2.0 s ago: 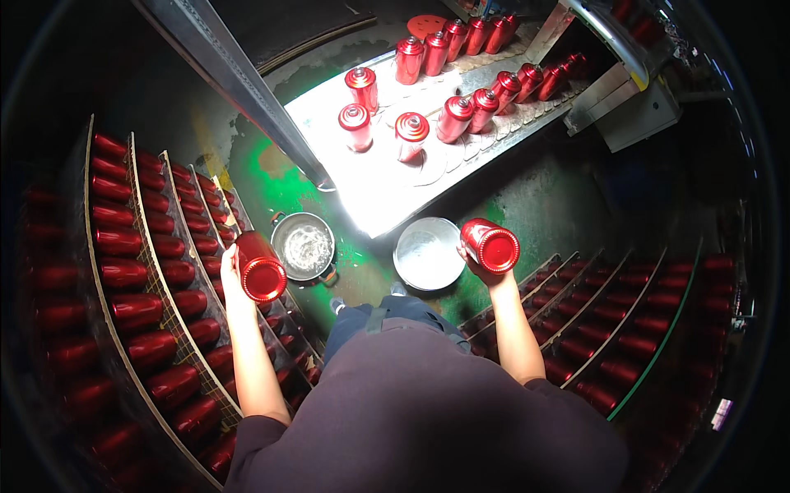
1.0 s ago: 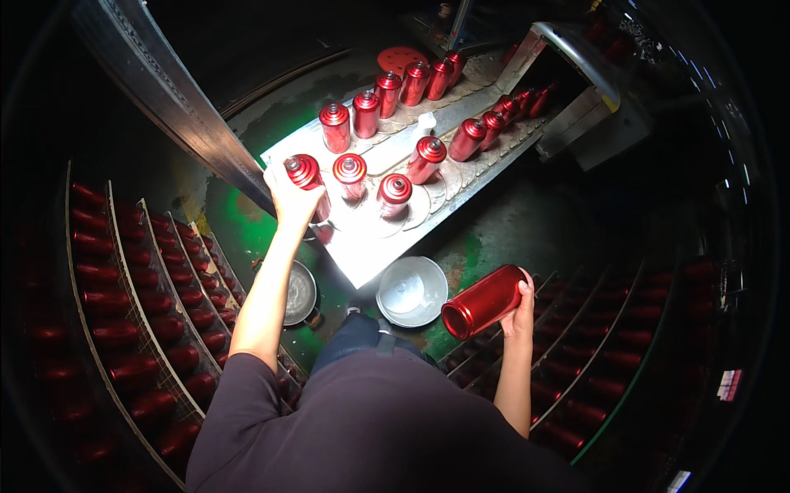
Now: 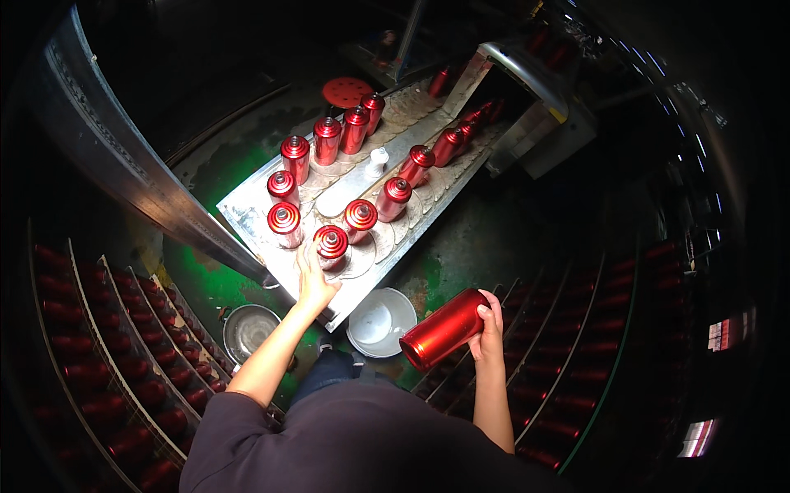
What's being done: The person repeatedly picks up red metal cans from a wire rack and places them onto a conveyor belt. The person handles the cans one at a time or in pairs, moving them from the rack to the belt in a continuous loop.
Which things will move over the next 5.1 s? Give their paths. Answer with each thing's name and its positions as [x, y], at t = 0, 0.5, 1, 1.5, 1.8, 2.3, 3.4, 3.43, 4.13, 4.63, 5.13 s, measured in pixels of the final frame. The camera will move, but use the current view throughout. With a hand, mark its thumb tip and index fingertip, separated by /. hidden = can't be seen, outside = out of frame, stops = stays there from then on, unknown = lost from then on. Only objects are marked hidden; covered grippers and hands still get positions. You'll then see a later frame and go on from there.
red metal can: [444, 329] [407, 316] [368, 335] [361, 285] [351, 166] [310, 149] [352, 144] stops
left hand: [337, 281]/[316, 238] [358, 345]/[345, 292] [347, 388]/[335, 326] [325, 373]/[309, 314] [315, 366]/[311, 330] [305, 374]/[302, 344] [335, 389]/[351, 359] [339, 382]/[357, 354] [652, 280]/[665, 245] [723, 272]/[739, 253] [729, 278]/[740, 262]
right hand: [481, 307]/[479, 291] [428, 304]/[441, 279] [355, 355]/[373, 311] [347, 310]/[359, 270] [339, 172]/[352, 135] [296, 146]/[303, 120] [379, 163]/[374, 127] [415, 153]/[414, 120] unknown

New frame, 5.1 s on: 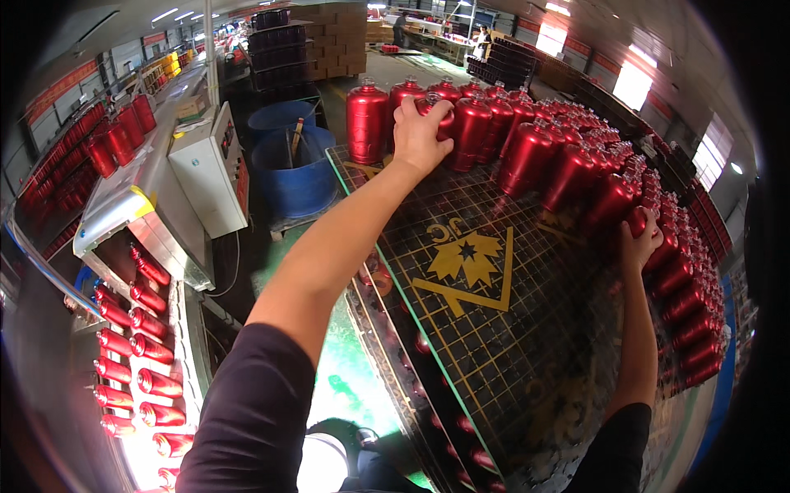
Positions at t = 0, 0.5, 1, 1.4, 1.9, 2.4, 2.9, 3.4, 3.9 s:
red metal can: [433, 121] [220, 455] outside outside outside outside [173, 487] [158, 479] [158, 479]
red metal can: [636, 226] [568, 196] outside outside outside [149, 476] [134, 426] stops
left hand: [448, 142]/[447, 104] [274, 431]/[234, 377] [286, 477]/[286, 460] outside/[280, 489] outside outside [217, 475]/[194, 466] outside outside
right hand: [627, 224]/[646, 206] [588, 175]/[605, 116] [252, 413]/[241, 388] [287, 461]/[286, 483] [285, 457]/[283, 478] [170, 400]/[158, 372] [165, 383]/[147, 368] [197, 380]/[172, 368] [318, 478]/[307, 468]

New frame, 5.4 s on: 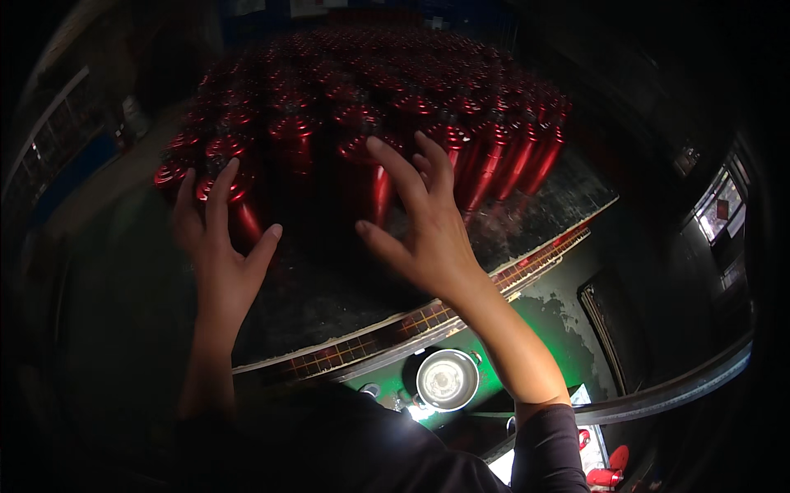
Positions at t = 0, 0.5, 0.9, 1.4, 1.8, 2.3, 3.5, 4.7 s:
red metal can: [237, 207] [239, 210] [373, 292] [469, 401] [483, 360] [494, 405] outside hidden
red metal can: [367, 180] [369, 161] [552, 418] outside outside outside outside hidden
left hand: [269, 227]/[236, 163] [251, 191]/[221, 149] [371, 261]/[359, 178] [494, 387]/[487, 400] [472, 377]/[486, 374] [512, 396]/[510, 397] outside [222, 176]/[182, 123]
right hand: [374, 230]/[382, 148] [351, 196]/[363, 147] [546, 414]/[586, 381] outside outside outside outside [446, 186]/[479, 117]

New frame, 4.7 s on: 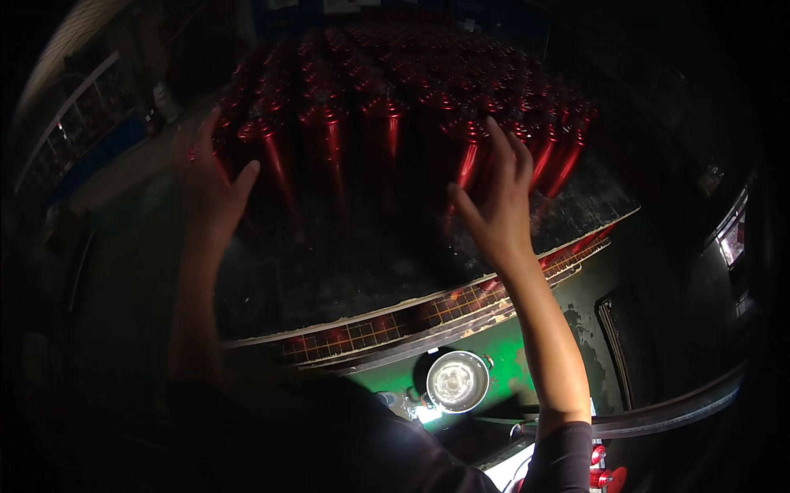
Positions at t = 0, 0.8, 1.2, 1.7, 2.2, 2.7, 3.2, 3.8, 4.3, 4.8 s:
red metal can: [210, 168] [242, 196] [524, 418] [515, 383] [522, 385] [557, 470] outside outside hidden hidden
red metal can: [463, 163] [501, 192] [518, 479] outside outside outside outside outside hidden hidden
left hand: [253, 167]/[220, 114] [226, 180]/[187, 134] [506, 370]/[527, 343] [511, 354]/[502, 380] [512, 349]/[501, 376] [540, 422]/[550, 406] [551, 484]/[572, 484] [514, 492]/outside outside outside
right hand: [462, 191]/[494, 127] [470, 224]/[520, 187] [527, 479]/[540, 465] outside outside outside outside outside unknown

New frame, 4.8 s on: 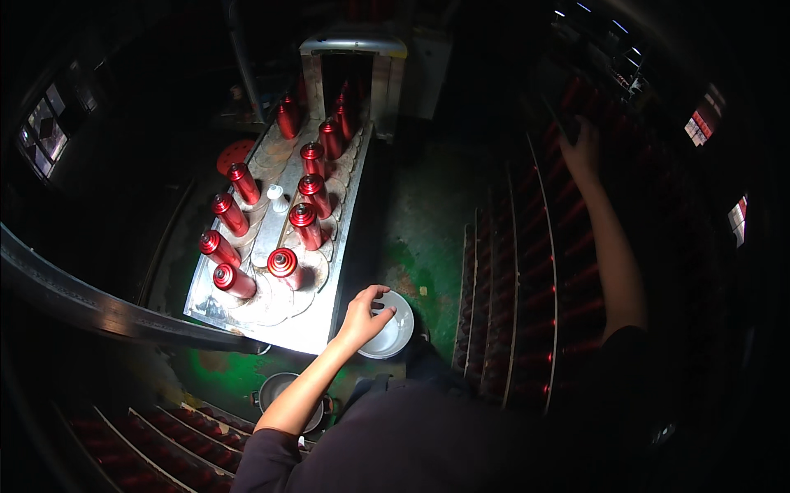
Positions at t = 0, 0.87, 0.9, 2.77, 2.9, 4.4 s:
red metal can: hidden [578, 75] [580, 76] [373, 237] [383, 241] [288, 227]
red metal can: hidden [635, 124] [635, 125] [406, 229] [418, 229] [306, 205]
left hand: [394, 308]/[386, 288] [572, 94]/[574, 61] [576, 94]/[578, 61] [386, 230]/[383, 228] [390, 230]/[391, 230] [304, 238]/[292, 216]
right hand: [561, 134]/[573, 115] [623, 123]/[645, 106] [624, 122]/[645, 107] [405, 214]/[388, 234] [412, 219]/[399, 234] [306, 221]/[294, 202]

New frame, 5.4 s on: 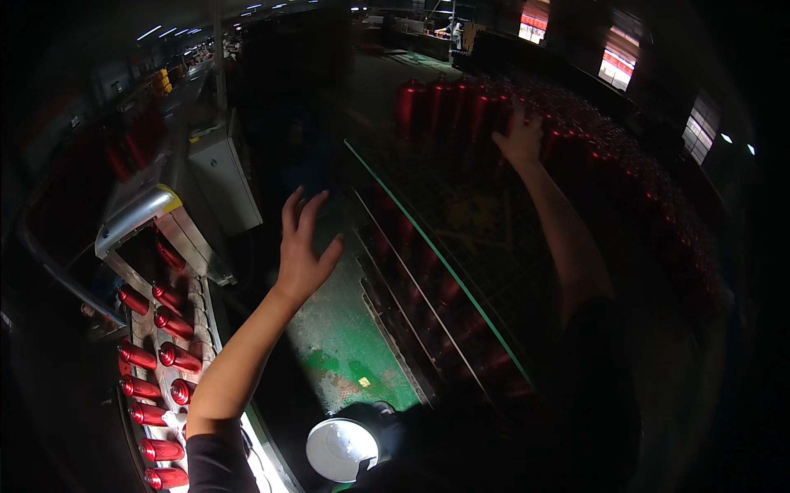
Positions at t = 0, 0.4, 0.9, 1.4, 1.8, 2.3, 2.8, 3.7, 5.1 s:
red metal can: [411, 111] [435, 106] [409, 105] [306, 253] [306, 380] [305, 395] [299, 411] [262, 462] outside
red metal can: hidden [529, 144] [512, 134] [366, 170] [313, 318] [316, 344] [229, 317] [180, 299] hidden
left hand: [335, 240]/[322, 195] [445, 121]/[441, 83] [423, 120]/[417, 98] [309, 261]/[289, 255] [291, 386]/[302, 371] [289, 398]/[303, 381] [299, 404]/[302, 400] [246, 475]/[240, 463] [239, 492]/outside
right hand: [489, 135]/[512, 97] [520, 138]/[533, 115] [507, 131]/[504, 117] [366, 141]/[362, 126] [290, 300]/[291, 318] [305, 339]/[303, 360] [219, 297]/[217, 288] [199, 294]/[173, 285] [336, 425]/[322, 406]

